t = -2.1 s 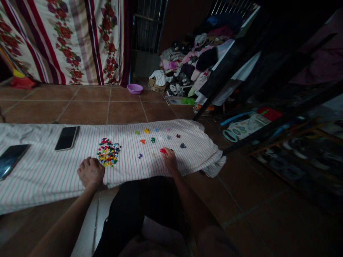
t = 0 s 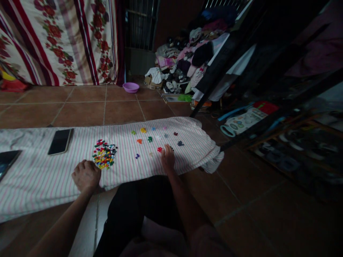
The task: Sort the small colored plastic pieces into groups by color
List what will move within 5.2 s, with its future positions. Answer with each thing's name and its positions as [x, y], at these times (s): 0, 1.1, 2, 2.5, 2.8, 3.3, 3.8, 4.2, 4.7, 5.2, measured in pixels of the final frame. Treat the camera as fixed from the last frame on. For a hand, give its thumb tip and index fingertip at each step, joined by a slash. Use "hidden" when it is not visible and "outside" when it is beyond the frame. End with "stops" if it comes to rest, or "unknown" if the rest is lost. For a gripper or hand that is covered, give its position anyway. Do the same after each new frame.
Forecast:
small black plastic piece: [117, 148] [117, 148] [118, 147] [133, 141] [165, 143] [173, 148] stops
right hand: [164, 150]/[163, 145] [146, 148]/[143, 144] [119, 148]/[117, 147] [134, 143]/[133, 141] [165, 145]/[164, 143] [174, 151]/[172, 149] [174, 151]/[172, 147] stops

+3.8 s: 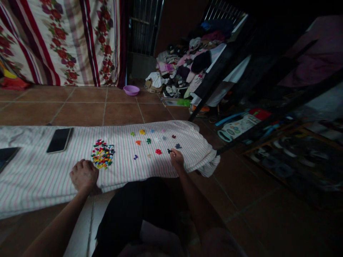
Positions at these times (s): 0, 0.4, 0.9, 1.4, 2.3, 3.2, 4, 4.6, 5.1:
right hand: [172, 153]/[170, 150] [169, 153]/[168, 148] [169, 152]/[167, 149] [170, 153]/[168, 149] [170, 152]/[169, 149] [124, 153]/[119, 152] [115, 153]/[110, 152] [114, 155]/[111, 154] [116, 154]/[114, 154]

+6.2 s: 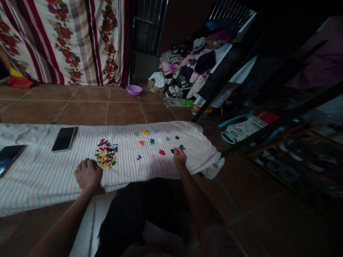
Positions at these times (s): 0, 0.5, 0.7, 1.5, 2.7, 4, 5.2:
small black plastic piece: hidden hidden hidden hidden [115, 149] [114, 149] [164, 147]
right hand: [176, 151]/[173, 149] [174, 154]/[172, 148] [173, 154]/[171, 148] [174, 154]/[173, 150] [169, 152]/[168, 148] [114, 149]/[111, 148] [165, 148]/[162, 146]

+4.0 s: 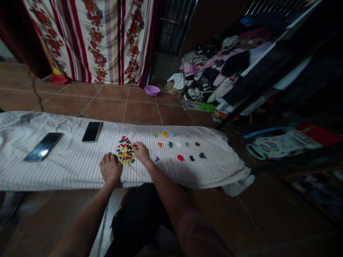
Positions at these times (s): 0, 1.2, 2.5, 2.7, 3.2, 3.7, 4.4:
small black plastic piece: [135, 147] [184, 153] [193, 158] stops
right hand: [134, 147]/[131, 146] [186, 154]/[182, 151] [192, 161]/[191, 156] [192, 160]/[191, 156] [196, 161]/[193, 156] [195, 159]/[191, 154] [139, 155]/[132, 151]

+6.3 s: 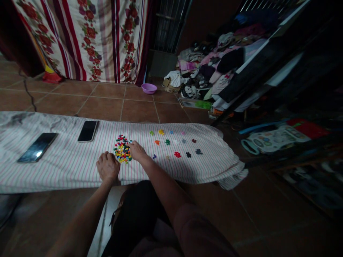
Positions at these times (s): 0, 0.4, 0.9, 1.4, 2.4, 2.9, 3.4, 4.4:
small black plastic piece: hidden hidden hidden [129, 147] [129, 145] [142, 149] [189, 152] [189, 153]
right hand: [131, 150]/[126, 146] [131, 151]/[127, 147] [131, 151]/[128, 149] [129, 151]/[127, 149] [130, 147]/[127, 146] [143, 151]/[141, 149] [191, 154]/[188, 152] [189, 156]/[188, 152]

